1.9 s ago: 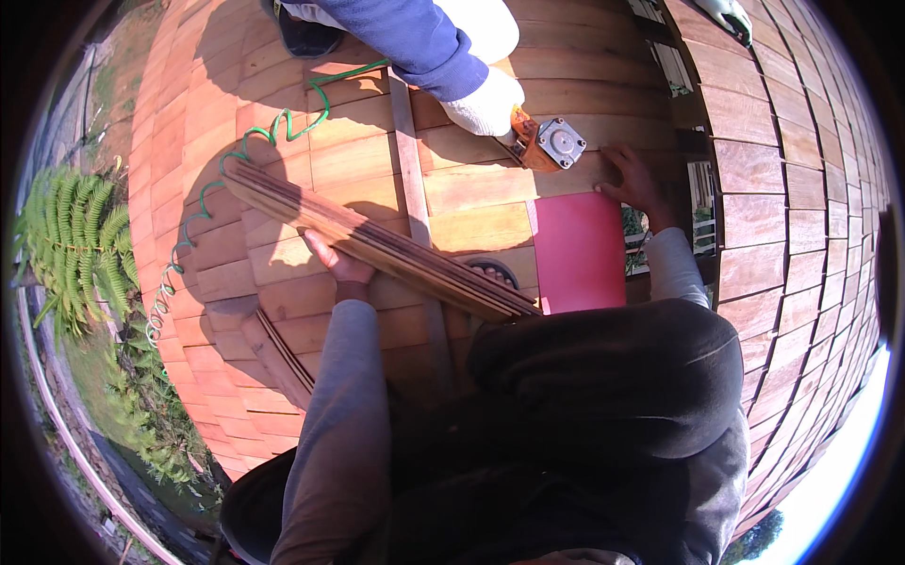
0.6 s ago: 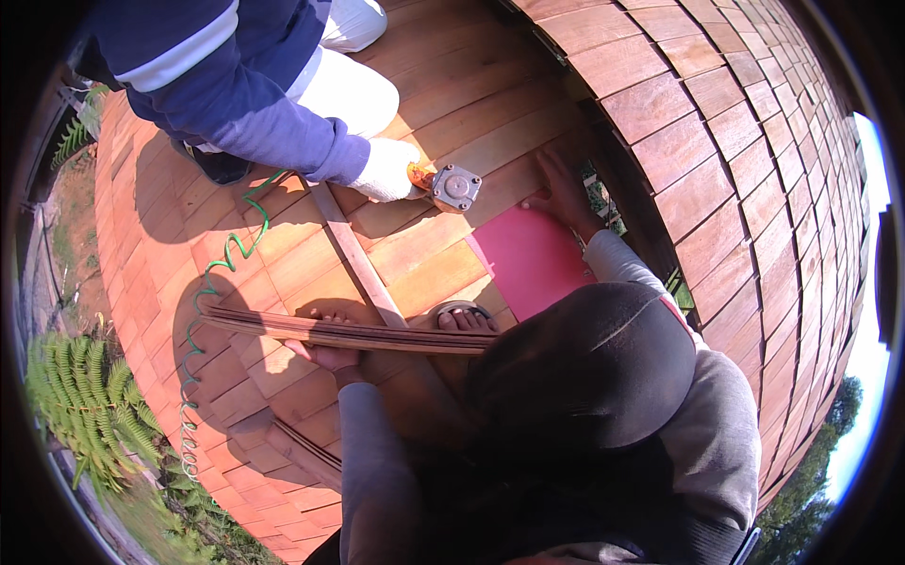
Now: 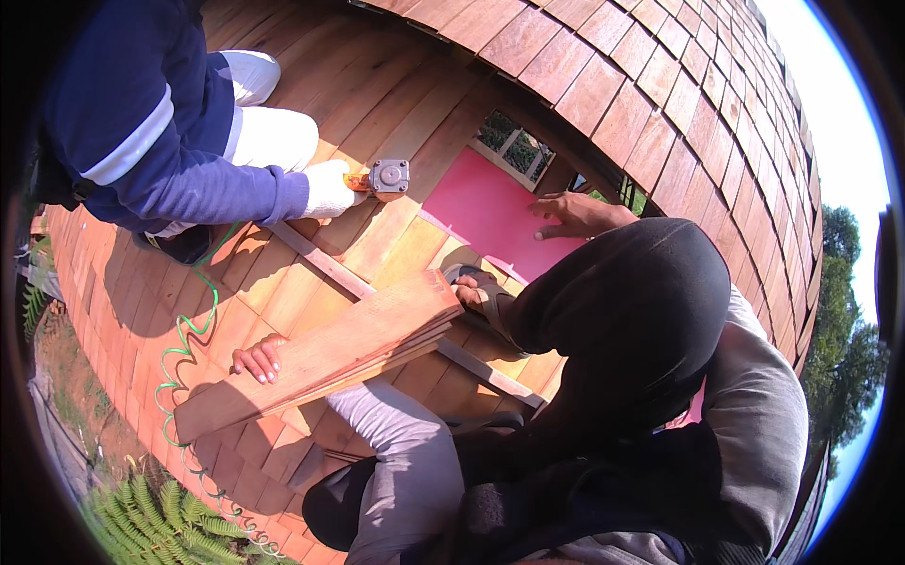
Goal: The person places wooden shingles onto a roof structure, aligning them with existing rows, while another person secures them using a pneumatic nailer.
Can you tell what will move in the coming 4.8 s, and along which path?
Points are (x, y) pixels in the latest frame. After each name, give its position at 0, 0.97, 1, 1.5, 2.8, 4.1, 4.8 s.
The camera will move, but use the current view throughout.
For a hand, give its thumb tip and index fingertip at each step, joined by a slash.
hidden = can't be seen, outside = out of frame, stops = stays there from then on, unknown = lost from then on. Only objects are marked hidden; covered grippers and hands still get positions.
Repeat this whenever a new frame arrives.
stack of wooden shingles: (325, 359) (400, 439) (405, 440) (425, 534) (440, 420) (447, 450) (455, 441)
pale wooden shingle: hidden hidden hidden hidden (440, 412) (466, 265) (460, 254)
left hand: (241, 371)/(239, 367) (328, 456)/(343, 447) (334, 463)/(347, 452) outside/(337, 548) (410, 475)/(388, 428) (423, 509)/(404, 470) (426, 500)/(407, 465)
right hand: (532, 237)/(525, 208) (486, 335)/(470, 332) (486, 342)/(465, 338) (515, 435)/(420, 436) (497, 389)/(450, 372) (534, 262)/(510, 223) (518, 256)/(502, 221)

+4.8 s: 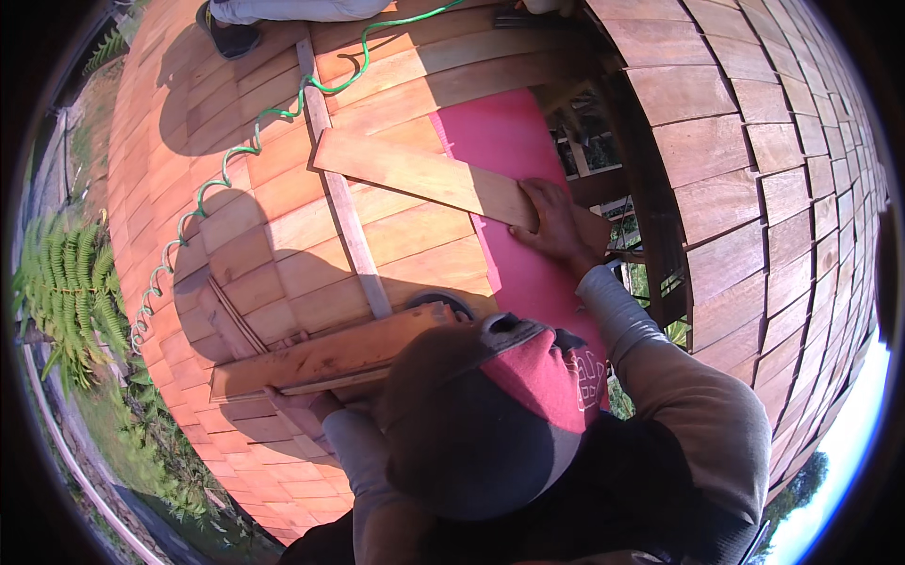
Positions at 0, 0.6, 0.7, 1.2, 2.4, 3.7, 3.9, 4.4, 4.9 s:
pale wooden shingle: (460, 184) (472, 149) (458, 143) (446, 137) (455, 126) (450, 130) (455, 125) (467, 118) (456, 128)
right hand: (517, 228)/(523, 180) (565, 161)/(558, 122) (557, 150)/(546, 112) (545, 133)/(526, 101) (536, 121)/(528, 90) (395, 169)/(385, 138) stops

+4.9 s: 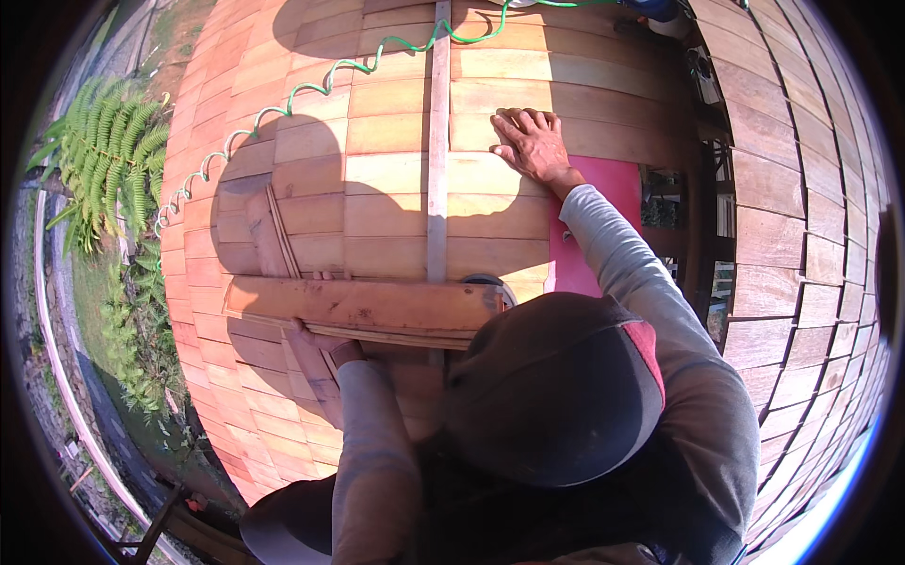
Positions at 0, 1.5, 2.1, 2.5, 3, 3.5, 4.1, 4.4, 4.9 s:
stack of wooden shingles: (361, 308) (318, 242) (332, 253) (309, 300) (317, 301) (322, 301) (335, 293) (335, 293) (341, 298)
orange-brown wooden shingle: hidden (314, 241) (468, 217) (542, 233) (568, 211) (562, 176) (561, 175) (562, 174) (568, 174)
wooden shingle with brown stain: hidden hidden hidden (310, 292) (318, 297) (322, 296) (335, 289) (335, 289) (342, 295)
left hand: (290, 318)/(307, 278) (323, 266)/(344, 228) (287, 275)/(315, 226) (223, 323)/(240, 264) (223, 333)/(244, 270) (228, 328)/(248, 264) (239, 314)/(261, 252) (239, 314)/(262, 253) (242, 318)/(260, 260)
right hand: (496, 150)/(495, 117) (385, 296)/(367, 236) (475, 265)/(480, 180) (564, 271)/(566, 208) (610, 245)/(608, 196) (607, 203)/(594, 163) (605, 200)/(589, 164) (605, 199)/(588, 160) (523, 233)/(525, 189)

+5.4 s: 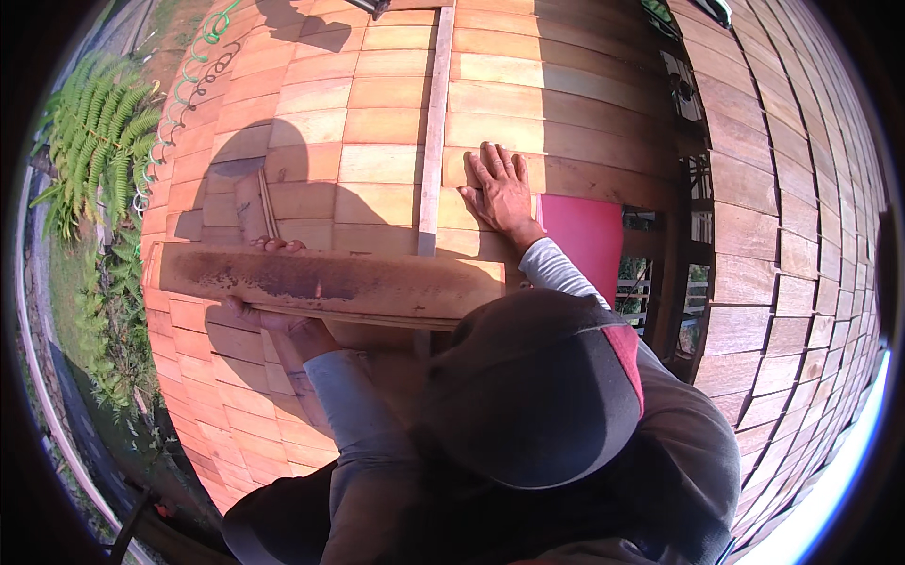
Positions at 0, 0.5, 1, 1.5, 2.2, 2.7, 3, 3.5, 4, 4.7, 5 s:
stack of wooden shingles: (328, 282) (338, 280) (311, 285) (321, 282) (298, 293) (328, 300) (369, 318) (342, 338) (346, 348) (369, 352) (364, 346)
wooden shingle with brown stain: (328, 280) (339, 277) (315, 283) (325, 280) (299, 290) (329, 296) (382, 289) (359, 316) (506, 278) (535, 204) (538, 202)
wooden shingle with dark speckled streak: hidden hidden hidden hidden hidden hidden hidden hidden (349, 343) (370, 347) (365, 341)
left hand: (229, 302)/(253, 242) (234, 293)/(260, 231) (226, 305)/(248, 241) (226, 304)/(244, 243) (221, 320)/(236, 256) (230, 323)/(243, 256) (281, 320)/(324, 237) (274, 346)/(306, 270) (264, 355)/(287, 299) (282, 356)/(307, 300) (281, 351)/(306, 296)
right hand: (466, 190)/(473, 154) (462, 187)/(468, 154) (457, 185)/(466, 155) (456, 185)/(464, 159) (463, 184)/(471, 154) (454, 199)/(462, 169) (394, 365)/(413, 272) (360, 373)/(363, 295) (514, 321)/(533, 261) (580, 242)/(576, 196) (579, 237)/(577, 192)

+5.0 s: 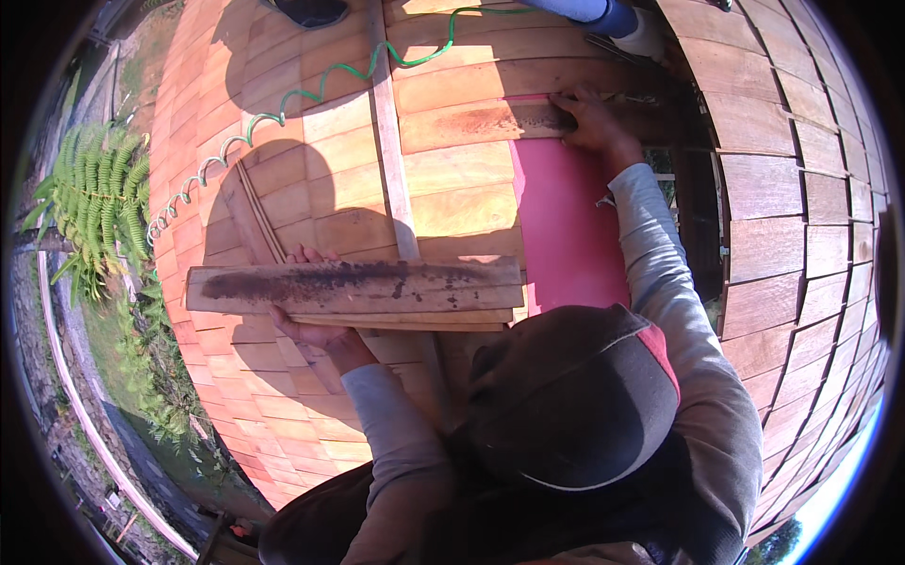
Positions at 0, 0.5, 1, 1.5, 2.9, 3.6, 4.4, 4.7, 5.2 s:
stack of wooden shingles: (353, 292) (366, 280) (373, 279) (380, 276) (393, 255) (367, 235) (355, 277) (338, 291) (341, 287)
wooden shingle with dark speckled streak: (353, 287) (364, 277) (370, 278) (375, 276) (400, 246) (378, 220) (482, 210) (519, 205) (535, 208)
left hand: (270, 310)/(288, 254) (279, 290)/(305, 236) (287, 284)/(315, 232) (289, 280)/(321, 227) (344, 255)/(376, 204) (343, 244)/(372, 204) (274, 275)/(309, 217) (254, 298)/(279, 238) (257, 293)/(284, 228)
right hand: (567, 140)/(550, 93) (458, 147)/(460, 102) (456, 152)/(457, 105) (454, 153)/(456, 107) (444, 153)/(439, 110) (407, 270)/(394, 209) (498, 259)/(503, 191) (541, 247)/(538, 184) (563, 251)/(562, 192)

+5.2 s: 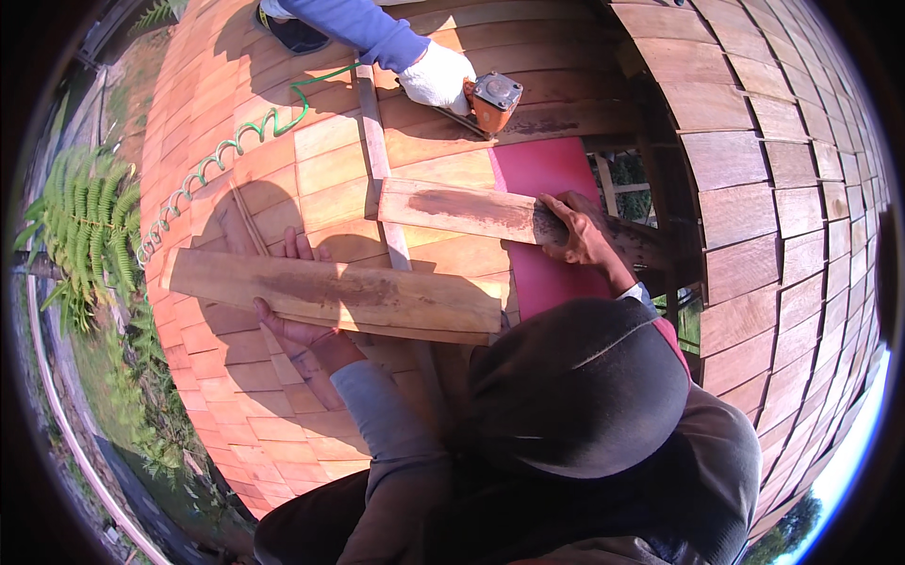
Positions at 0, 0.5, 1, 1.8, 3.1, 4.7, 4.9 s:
stack of wooden shingles: (337, 295) (335, 297) (340, 297) (340, 304) (340, 306) (314, 266) (327, 246)
wooden shingle with dark speckled streak: (516, 218) (520, 196) (509, 169) (520, 161) (520, 161) hidden hidden
left hand: (254, 302)/(279, 240) (253, 307)/(275, 243) (255, 303)/(280, 239) (255, 314)/(275, 246) (255, 324)/(271, 246) (294, 273)/(314, 228) (330, 242)/(343, 217)
right hand: (547, 250)/(541, 194) (565, 229)/(559, 178) (559, 179)/(537, 141) (469, 280)/(471, 274) (416, 208)/(396, 186) (413, 190)/(406, 170) (413, 192)/(406, 177)

